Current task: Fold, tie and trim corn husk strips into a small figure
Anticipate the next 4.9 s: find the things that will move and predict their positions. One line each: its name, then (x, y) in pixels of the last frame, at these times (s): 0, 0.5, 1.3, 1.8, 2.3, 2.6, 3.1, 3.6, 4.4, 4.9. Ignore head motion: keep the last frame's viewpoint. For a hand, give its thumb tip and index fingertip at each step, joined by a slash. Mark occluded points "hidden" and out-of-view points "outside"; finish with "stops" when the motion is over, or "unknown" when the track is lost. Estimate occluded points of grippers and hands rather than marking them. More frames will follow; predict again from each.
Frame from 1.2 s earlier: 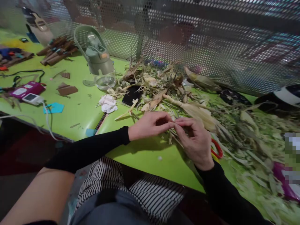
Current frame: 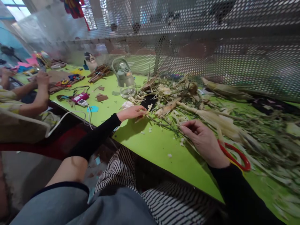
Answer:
corn husk figure on a thin stem: (147, 113) (177, 122) (181, 126) (180, 127) (181, 130) (180, 131) (180, 128) (179, 127) (177, 128) (180, 126)
short thin husk strip: (178, 123) (185, 125) (184, 127) (182, 129) (182, 129) (181, 129) (184, 127) (181, 128) (181, 129) (183, 128)
left hand: (145, 113)/(146, 114) (182, 124)/(177, 118) (187, 128)/(184, 124) (184, 131)/(179, 129) (183, 130)/(180, 129) (183, 129)/(179, 130) (179, 125)/(177, 126) (179, 126)/(178, 128) (179, 129)/(178, 127) (190, 133)/(181, 126)
right hand: (176, 125)/(181, 127) (184, 124)/(187, 125) (185, 126)/(184, 128) (182, 129)/(181, 130) (182, 129)/(181, 130) (181, 130)/(179, 131) (185, 130)/(181, 125) (181, 132)/(176, 131) (181, 129)/(180, 130) (182, 128)/(184, 129)

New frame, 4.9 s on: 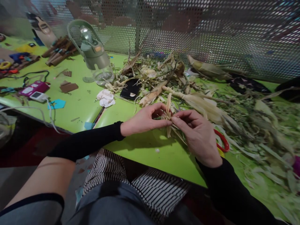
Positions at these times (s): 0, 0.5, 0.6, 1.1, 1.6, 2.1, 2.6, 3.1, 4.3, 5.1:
corn husk figure on a thin stem: (168, 115) (164, 121) (162, 122) (160, 122) (163, 132) (159, 118) (147, 98) (148, 96) (154, 109) (166, 120)
short thin husk strip: (172, 117) (169, 120) (167, 120) (164, 121) (168, 122) (164, 124) (193, 107) hidden hidden hidden
long thin green husk strip: hidden hidden hidden hidden hidden hidden hidden hidden (270, 94) (175, 118)
left hand: (180, 124)/(169, 115) (176, 124)/(167, 118) (169, 121)/(164, 119) (165, 124)/(162, 121) (161, 124)/(163, 126) (163, 125)/(162, 123) (152, 96)/(148, 93) (152, 93)/(148, 92) (162, 107)/(155, 106) (170, 118)/(164, 118)
right hand: (170, 117)/(172, 118) (169, 119)/(170, 120) (168, 120)/(167, 117) (168, 123)/(163, 122) (166, 122)/(165, 126) (165, 125)/(165, 128) (192, 106)/(194, 110) (177, 120)/(184, 126) (257, 96)/(249, 108) (176, 115)/(176, 107)

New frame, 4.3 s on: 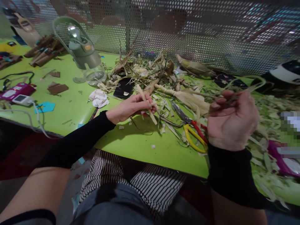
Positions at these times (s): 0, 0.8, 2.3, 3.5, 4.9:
corn husk figure on a thin stem: (148, 106) (160, 116) (161, 119) (158, 119) (167, 107)
long thin green husk strip: (246, 86) (168, 114) (169, 120) (167, 126) (169, 115)
left hand: (155, 103)/(149, 103) (164, 114)/(158, 114) (167, 124)/(168, 111) (161, 125)/(158, 126) (155, 91)/(157, 91)
right hand: (236, 89)/(231, 100) (169, 111)/(168, 103) (169, 108)/(170, 117) (161, 117)/(162, 121) (162, 112)/(165, 113)

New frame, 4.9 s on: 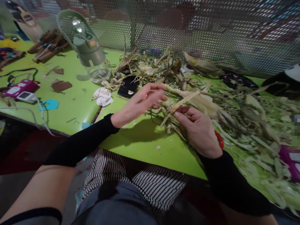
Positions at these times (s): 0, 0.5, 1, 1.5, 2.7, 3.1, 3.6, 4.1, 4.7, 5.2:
corn husk figure on a thin stem: (174, 108) (174, 106) (178, 104) (173, 104) (170, 103) (169, 98) (168, 97) (172, 113) (178, 106) (174, 113)
long thin green husk strip: (175, 116) (176, 115) (178, 113) (174, 112) (172, 109) (168, 105) (169, 106) (176, 112) (193, 104) (183, 121)
left hand: (163, 91)/(164, 91) (182, 122)/(181, 112) (188, 103)/(185, 105) (182, 101)/(183, 109) (182, 98)/(175, 109) (170, 97)/(170, 103) (163, 98)/(165, 106) (162, 110)/(161, 111) (181, 109)/(180, 125) (161, 106)/(163, 107)
right hand: (169, 113)/(171, 114) (176, 105)/(179, 110) (182, 102)/(182, 107) (174, 106)/(177, 108) (174, 107)/(168, 106) (171, 108)/(167, 106) (172, 109)/(168, 109) (189, 113)/(178, 114) (197, 106)/(185, 104) (188, 141)/(183, 138)

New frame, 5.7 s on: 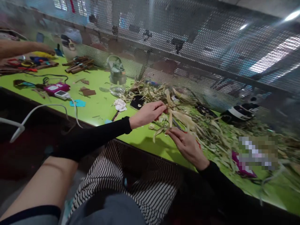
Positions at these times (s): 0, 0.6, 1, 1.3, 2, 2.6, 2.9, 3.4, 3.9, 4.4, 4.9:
corn husk figure on a thin stem: (169, 110) (164, 119) (167, 139) (171, 136) (167, 125) (164, 122) (164, 122) (162, 120) (164, 119) (159, 118) (163, 145)
long thin green husk strip: (166, 127) (168, 126) (170, 129) (169, 130) (164, 129) (162, 126) (162, 126) (165, 123) (164, 123) (160, 125) (164, 138)
left hand: (167, 105)/(166, 114) (160, 115)/(159, 119) (164, 140)/(163, 141) (164, 133)/(166, 136) (162, 123)/(160, 125) (157, 124)/(155, 126) (157, 124)/(156, 126) (159, 118)/(157, 123) (160, 119)/(159, 123) (155, 120)/(155, 122) (158, 144)/(158, 148)
right hand: (167, 130)/(167, 135) (169, 125)/(170, 133) (170, 118)/(178, 127) (167, 118)/(175, 126) (163, 126)/(165, 135) (161, 127)/(160, 126) (162, 127)/(161, 126) (164, 124)/(165, 124) (166, 120)/(163, 130) (160, 123)/(156, 129) (162, 137)/(165, 143)

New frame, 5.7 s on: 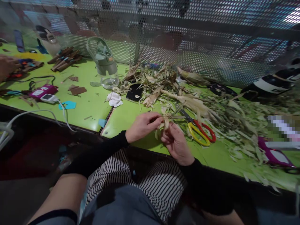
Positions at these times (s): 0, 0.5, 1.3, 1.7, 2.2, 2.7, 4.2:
corn husk figure on a thin stem: (166, 120) (173, 121) (169, 118) (167, 118) (169, 119) (173, 121) (170, 126)
left hand: (163, 119)/(162, 124) (166, 120)/(159, 121) (163, 119)/(163, 123) (163, 119)/(161, 124) (167, 120)/(165, 123) (167, 126)/(167, 126) (166, 130)/(163, 135)
right hand: (168, 122)/(167, 128) (168, 121)/(168, 126) (167, 128)/(166, 128) (164, 128)/(164, 127) (163, 127)/(162, 128) (172, 123)/(169, 133) (162, 125)/(164, 133)

